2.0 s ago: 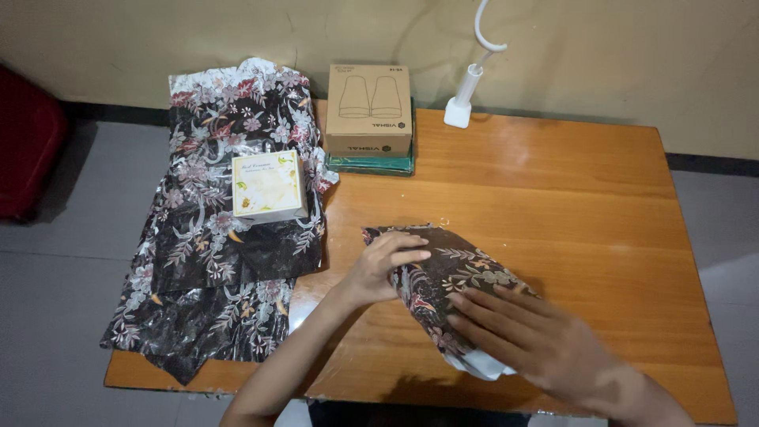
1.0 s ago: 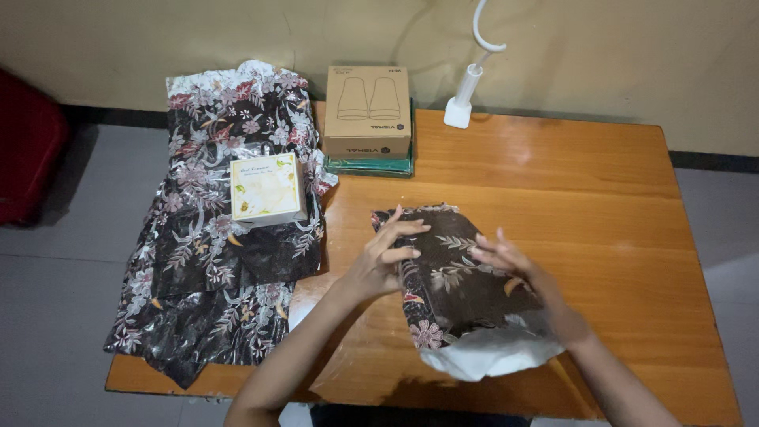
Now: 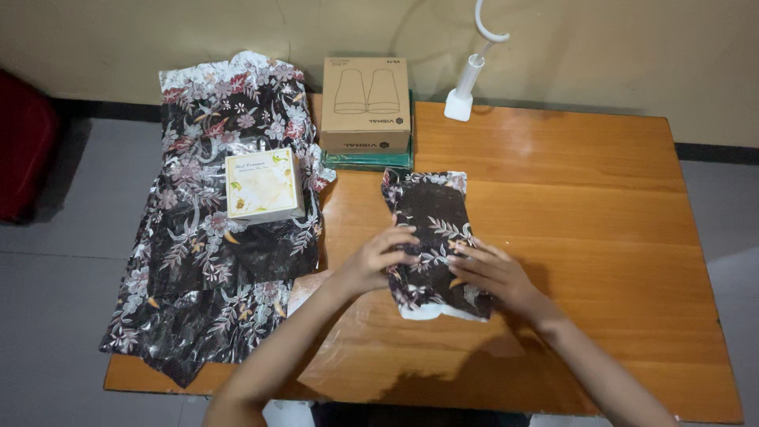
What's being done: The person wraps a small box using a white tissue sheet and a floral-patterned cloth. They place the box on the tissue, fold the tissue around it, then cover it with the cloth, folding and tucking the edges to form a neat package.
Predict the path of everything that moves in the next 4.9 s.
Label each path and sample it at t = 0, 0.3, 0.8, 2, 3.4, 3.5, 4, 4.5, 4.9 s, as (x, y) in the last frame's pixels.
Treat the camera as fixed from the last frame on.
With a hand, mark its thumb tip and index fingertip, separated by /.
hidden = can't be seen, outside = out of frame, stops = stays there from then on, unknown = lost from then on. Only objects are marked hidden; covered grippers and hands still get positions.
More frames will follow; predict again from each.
small box wrapped in dark floral sheet: (434, 243) (431, 241) (431, 244) (433, 243) (442, 239) (441, 240) (445, 247) (454, 252) (459, 252)
left hand: (410, 278)/(414, 262) (399, 285)/(409, 287) (388, 348)/(409, 306) (397, 289)/(411, 233) (433, 259)/(422, 226) (438, 263)/(424, 225) (435, 262)/(423, 228) (447, 274)/(437, 224) (437, 278)/(412, 249)
right hand: (472, 286)/(451, 268) (473, 302)/(446, 292) (486, 312)/(479, 286) (471, 285)/(457, 244) (475, 296)/(464, 251) (477, 293)/(461, 256) (491, 266)/(470, 240) (499, 261)/(478, 229) (512, 246)/(509, 230)

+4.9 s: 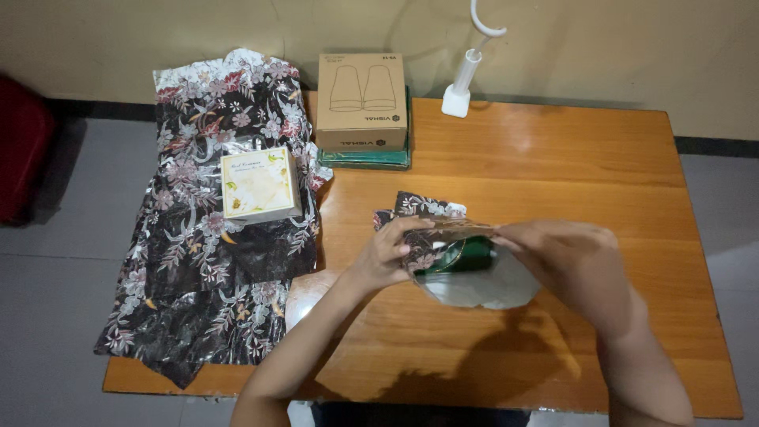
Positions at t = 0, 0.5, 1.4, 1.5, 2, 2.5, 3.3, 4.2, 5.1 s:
small box wrapped in dark floral sheet: (457, 253) (454, 246) (434, 244) (433, 242) (432, 243) (433, 244) (433, 243) (432, 245) (433, 237)
left hand: (436, 279)/(409, 250) (427, 275)/(403, 239) (427, 273)/(398, 241) (427, 272)/(395, 239) (429, 271)/(396, 238) (429, 271)/(394, 235) (423, 270)/(416, 219) (421, 278)/(398, 227) (430, 271)/(394, 234)
right hand: (510, 246)/(507, 229) (489, 282)/(496, 255) (470, 272)/(468, 258) (468, 267)/(472, 249) (468, 256)/(466, 251) (449, 232)/(458, 211) (438, 238)/(430, 225) (441, 235)/(429, 223) (462, 295)/(449, 252)

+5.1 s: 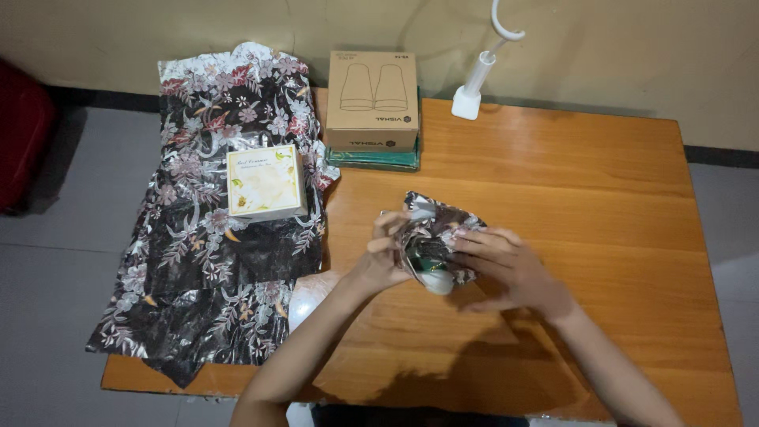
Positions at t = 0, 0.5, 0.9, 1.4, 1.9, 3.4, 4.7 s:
small box wrapped in dark floral sheet: (440, 242) (434, 237) (435, 232) (435, 225) stops
left hand: (434, 276)/(401, 238) (427, 269)/(419, 238) (424, 266)/(423, 247) (438, 270)/(421, 242) (425, 262)/(419, 246) (432, 257)/(429, 228) (440, 253)/(408, 223)
right hand: (467, 302)/(456, 258) (473, 261)/(443, 252) (474, 257)/(452, 248) (467, 245)/(457, 233) (459, 265)/(475, 234) (461, 250)/(459, 234) (440, 245)/(439, 226)

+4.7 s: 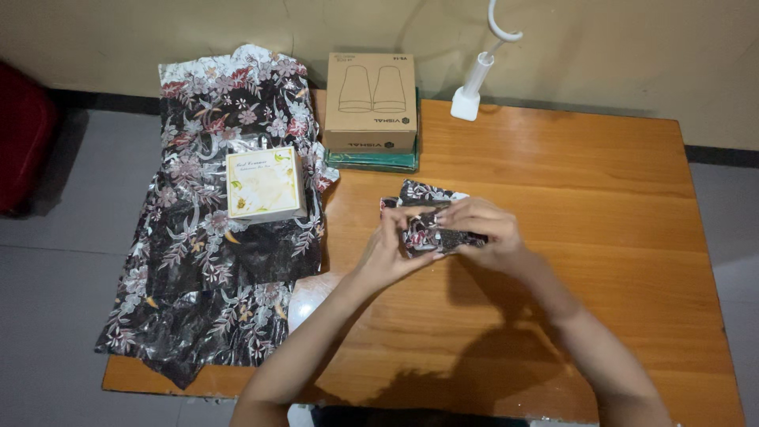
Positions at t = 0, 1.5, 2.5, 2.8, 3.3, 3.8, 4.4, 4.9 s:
small box wrapped in dark floral sheet: (434, 223) (438, 224) (440, 228) (443, 237) (443, 256) (442, 260) (440, 253) (440, 244)
left hand: (439, 253)/(407, 223) (433, 263)/(427, 248) (439, 267)/(440, 260) (425, 282)/(430, 246) (404, 302)/(418, 290) (408, 320)/(423, 309) (425, 303)/(431, 289) (430, 227)/(426, 217)
right hand: (440, 245)/(439, 227) (450, 256)/(449, 246) (467, 269)/(458, 249) (465, 277)/(455, 261) (464, 319)/(438, 317) (455, 329)/(433, 320) (458, 304)/(452, 289) (455, 232)/(460, 217)

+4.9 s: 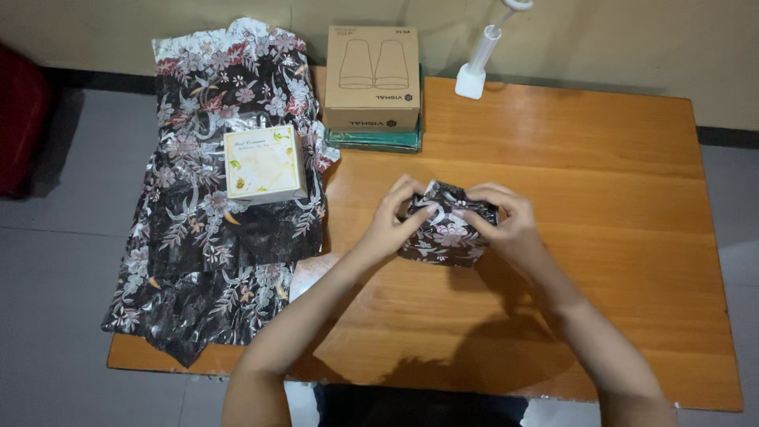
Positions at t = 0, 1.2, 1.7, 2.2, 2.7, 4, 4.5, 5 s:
left hand: (435, 210)/(431, 199) (422, 225)/(437, 223) (429, 235)/(432, 231) (424, 241)/(433, 228) (438, 250)/(438, 197) (443, 257)/(457, 231) (460, 252)/(467, 228) (443, 245)/(463, 232)
right hand: (460, 215)/(466, 200) (454, 230)/(448, 221) (456, 244)/(440, 236) (459, 243)/(445, 238) (461, 261)/(451, 249) (481, 250)/(485, 239) (479, 230)/(485, 232) (478, 228)/(491, 205)

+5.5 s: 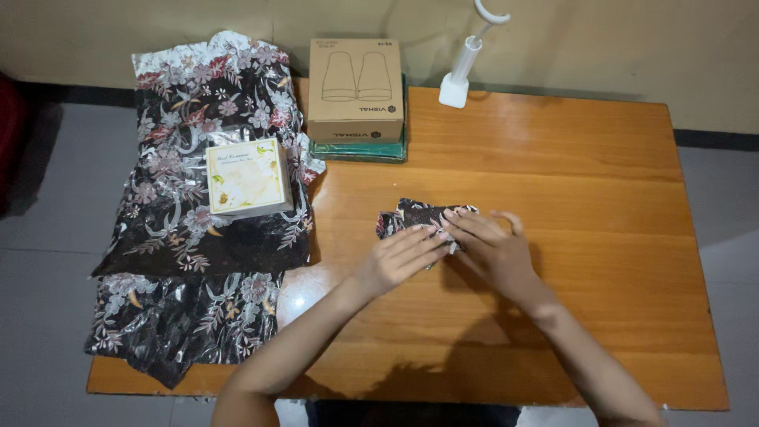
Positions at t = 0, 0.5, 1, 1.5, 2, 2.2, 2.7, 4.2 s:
left hand: (426, 257)/(443, 245) (409, 256)/(420, 239) (401, 250)/(415, 239) (405, 252)/(409, 238) (412, 269)/(405, 239) (416, 257)/(410, 234) (417, 259)/(422, 206) (422, 257)/(450, 229)
right hand: (454, 247)/(447, 226) (453, 247)/(444, 225) (432, 263)/(416, 253) (432, 272)/(422, 263) (436, 259)/(424, 259) (449, 254)/(430, 255) (430, 256)/(445, 198) (469, 232)/(472, 232)

